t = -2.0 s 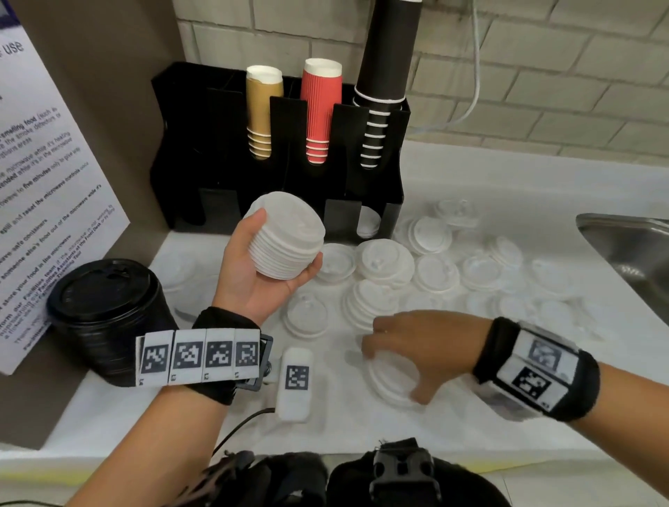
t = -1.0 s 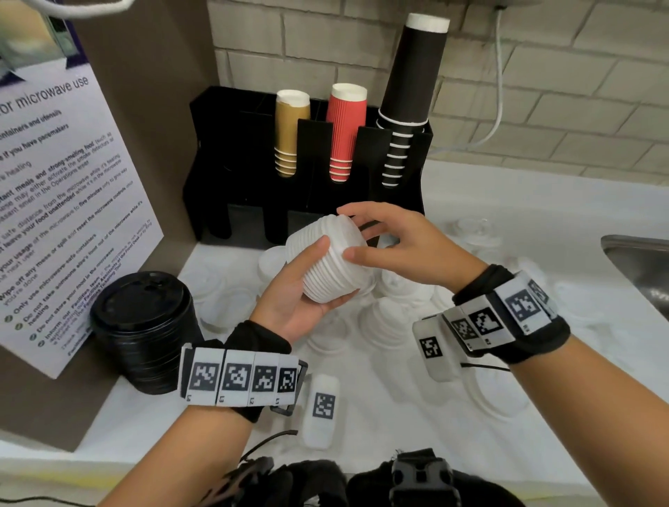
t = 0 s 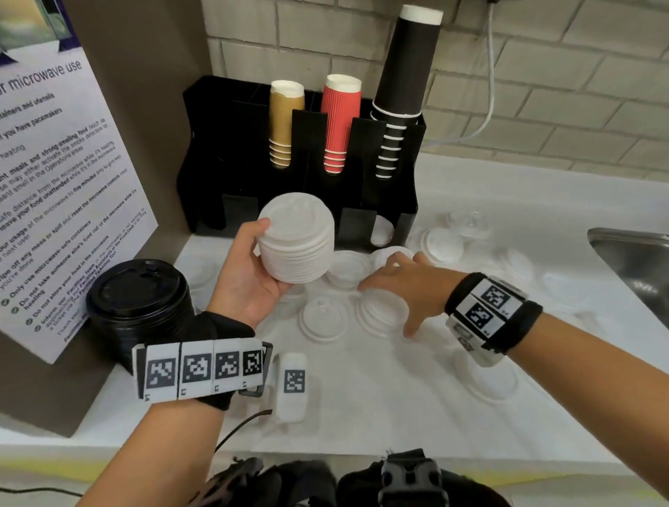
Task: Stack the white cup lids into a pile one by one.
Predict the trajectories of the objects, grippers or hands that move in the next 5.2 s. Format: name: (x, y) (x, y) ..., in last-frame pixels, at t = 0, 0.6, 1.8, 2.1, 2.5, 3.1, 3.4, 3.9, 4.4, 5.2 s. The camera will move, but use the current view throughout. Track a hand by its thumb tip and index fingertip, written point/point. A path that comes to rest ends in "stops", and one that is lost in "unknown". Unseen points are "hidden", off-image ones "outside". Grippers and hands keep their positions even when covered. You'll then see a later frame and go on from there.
stack of white lids: (296, 239) (288, 236) (351, 260) (353, 263) (357, 259) (320, 237) (311, 235) (322, 237) (318, 235) (321, 242)
white cup lid: (383, 310) (343, 272) (367, 239) (368, 244) (362, 239) hidden hidden hidden hidden hidden
small white cup lid: (391, 258) (391, 258) (391, 258) (391, 258) (391, 258) (393, 260) (388, 258) (391, 326) stops
white cup lid: (347, 269) (347, 269) (347, 269) (347, 269) (347, 269) (347, 269) (347, 269) (347, 269) (364, 261) (405, 219)
left hand: (269, 222)/(287, 216) (265, 220)/(275, 212) (363, 282)/(349, 225) (368, 287)/(354, 226) (364, 273)/(351, 216) (325, 245)/(308, 198) (319, 244)/(297, 196) (325, 248)/(310, 198) (327, 244)/(306, 197) (329, 252)/(311, 203)
right hand: (404, 334)/(357, 287) (352, 296)/(342, 251) (367, 253)/(368, 219) (362, 263)/(358, 231) (404, 234)/(381, 216) (387, 292)/(389, 236) (383, 287)/(377, 246) (395, 265)/(406, 241) (376, 280)/(374, 238) (402, 245)/(396, 203)

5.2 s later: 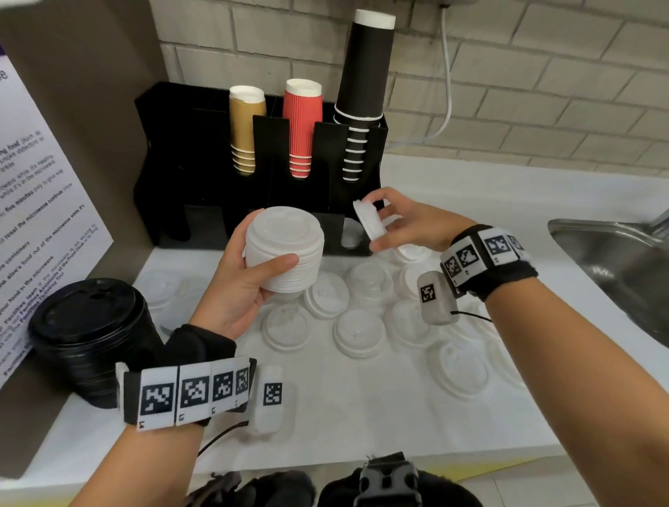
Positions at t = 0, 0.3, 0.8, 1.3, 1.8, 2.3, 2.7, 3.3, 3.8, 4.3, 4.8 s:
stack of white lids: (284, 250) (311, 255) (321, 255) (312, 250) (304, 245) (317, 248) (326, 253) (334, 264) (324, 245) (341, 254) (340, 256)
white cup lid: (369, 222) (341, 223) (336, 242) (317, 233) hidden hidden hidden hidden hidden hidden hidden
white cup lid: (370, 282) (370, 282) (370, 282) (370, 282) (362, 279) (358, 216) (345, 234) (347, 241) hidden hidden hidden
white cup lid: (460, 367) (460, 367) (460, 367) (460, 367) (460, 367) (460, 367) (460, 367) (460, 367) (460, 367) (458, 367) (455, 386)
left hand: (292, 260)/(273, 211) (324, 268)/(305, 213) (343, 280)/(325, 218) (324, 265)/(305, 213) (314, 258)/(295, 207) (333, 263)/(305, 209) (345, 272)/(321, 213) (353, 284)/(333, 221) (326, 257)/(313, 207) (343, 269)/(333, 213) (344, 273)/(332, 216)
right hand: (368, 248)/(360, 207) (338, 249)/(332, 202) (332, 261)/(328, 223) (339, 228)/(332, 226) (366, 297)/(347, 262) (359, 222)/(352, 192) (338, 243)/(348, 209) (332, 262)/(341, 231) (432, 300)/(424, 284) (459, 395)/(446, 344) (465, 424)/(436, 355)

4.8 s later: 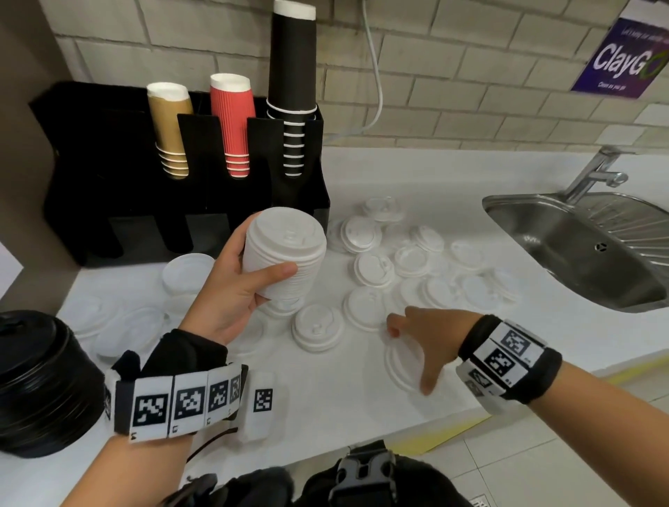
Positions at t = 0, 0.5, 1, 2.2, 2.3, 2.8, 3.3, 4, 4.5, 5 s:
stack of white lids: (284, 253) (304, 260) (297, 266) (283, 259) (281, 258) (299, 266) (304, 273) (300, 258) (303, 242) (293, 240)
white cup lid: (408, 363) (339, 236) (302, 239) hidden hidden hidden hidden hidden hidden hidden
white cup lid: (368, 307) (368, 307) (368, 307) (363, 308) (361, 303) (326, 244) (319, 251) (302, 232) hidden hidden
white cup lid: hidden hidden hidden hidden hidden (441, 289) (441, 289) (423, 291) (414, 293) (402, 265)
left hand: (289, 270)/(272, 213) (315, 280)/(299, 218) (310, 288)/(298, 224) (292, 275)/(276, 219) (287, 275)/(275, 218) (310, 283)/(294, 225) (315, 292)/(301, 228) (305, 271)/(291, 218) (297, 257)/(293, 210) (281, 248)/(284, 213)
right hand: (424, 396)/(393, 336) (346, 258)/(345, 216) (314, 262)/(298, 214) (374, 329)/(340, 294) (369, 320)/(344, 281) (317, 258)/(329, 223) (310, 266)/(317, 230) (320, 244)/(309, 215) (414, 318)/(408, 276) (401, 280)/(394, 241)

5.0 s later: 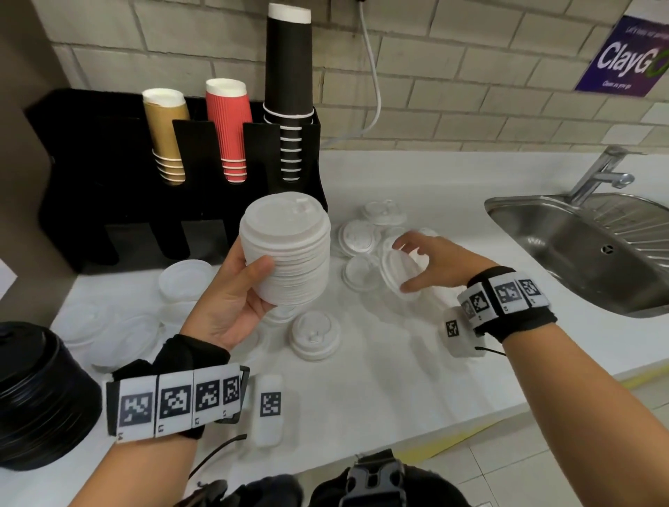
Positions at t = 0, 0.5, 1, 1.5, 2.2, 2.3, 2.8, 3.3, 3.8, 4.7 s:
stack of white lids: (285, 249) (298, 265) (302, 270) (309, 273) (322, 264) (324, 263) (328, 268) (323, 275) (321, 277) (319, 260)
white cup lid: (400, 272) (336, 220) (309, 238) (310, 245) hidden hidden hidden hidden hidden hidden
white cup lid: hidden hidden hidden hidden (470, 336) (471, 334) (413, 260) (333, 248) (323, 251) hidden
left hand: (271, 259)/(278, 220) (279, 240)/(289, 234) (285, 258)/(292, 235) (292, 261)/(299, 233) (302, 264)/(310, 232) (304, 264)/(311, 231) (316, 266)/(318, 234) (314, 274)/(312, 239) (308, 270)/(310, 239) (302, 257)/(305, 225)
right hand: (400, 287)/(393, 246) (344, 229)/(338, 191) (313, 255)/(310, 224) (310, 274)/(304, 230) (451, 356)/(461, 311) (455, 350)/(459, 307) (412, 265)/(411, 231) (329, 261)/(331, 222) (316, 277)/(317, 234) (455, 321)/(469, 311)

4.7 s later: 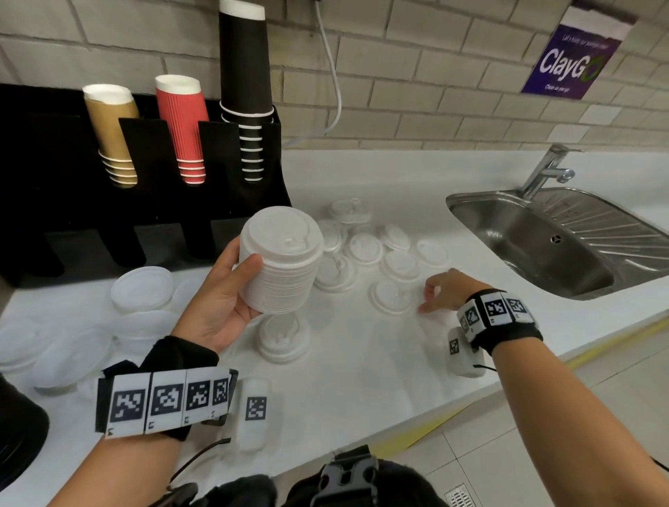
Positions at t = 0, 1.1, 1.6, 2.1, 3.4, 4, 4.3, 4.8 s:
stack of white lids: (280, 260) (268, 270) (254, 270) (237, 272) (245, 246) (267, 254) (267, 255) (270, 236)
white cup lid: (437, 300) (275, 238) (248, 238) (222, 242) hidden hidden hidden hidden
white cup lid: (334, 272) hidden hidden hidden (338, 237) (274, 217) (271, 221) hidden
left hand: (260, 259)/(266, 226) (255, 269)/(257, 236) (233, 269)/(244, 236) (215, 267)/(231, 233) (224, 244)/(227, 216) (255, 254)/(252, 225) (254, 253)/(252, 226) (251, 239)/(253, 210)
right hand: (420, 314)/(433, 303) (269, 255)/(274, 221) (244, 262)/(248, 225) (221, 269)/(221, 228) (335, 243)/(333, 214) (264, 235)/(263, 201) (261, 241)/(260, 206) (358, 204)/(356, 193)

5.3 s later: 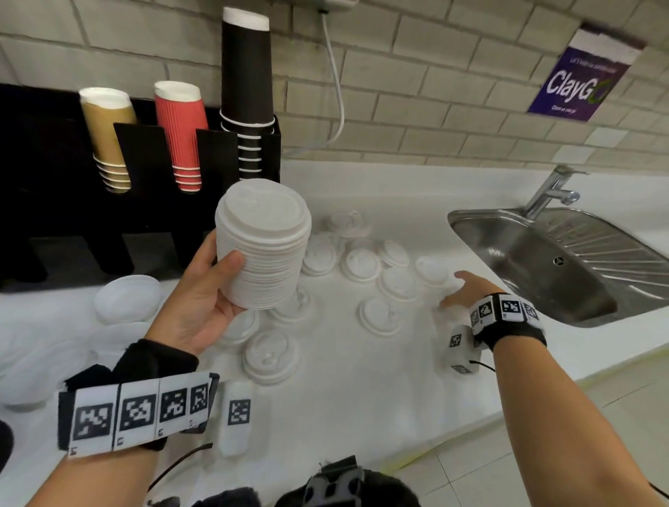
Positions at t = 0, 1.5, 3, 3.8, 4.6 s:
stack of white lids: (262, 245) (286, 272) (272, 249) (278, 252) (291, 253)
white cup lid: (456, 304) (300, 233) hidden hidden hidden
white cup lid: (432, 270) (432, 270) hidden (427, 273) (356, 196)
left hand: (239, 257)/(247, 215) (278, 287)/(276, 243) (259, 267)/(258, 226) (267, 268)/(260, 224) (284, 269)/(273, 228)
right hand: (442, 308)/(457, 276) (298, 253)/(293, 219) (410, 245)/(411, 248) (411, 287)/(429, 267) (360, 187)/(350, 174)

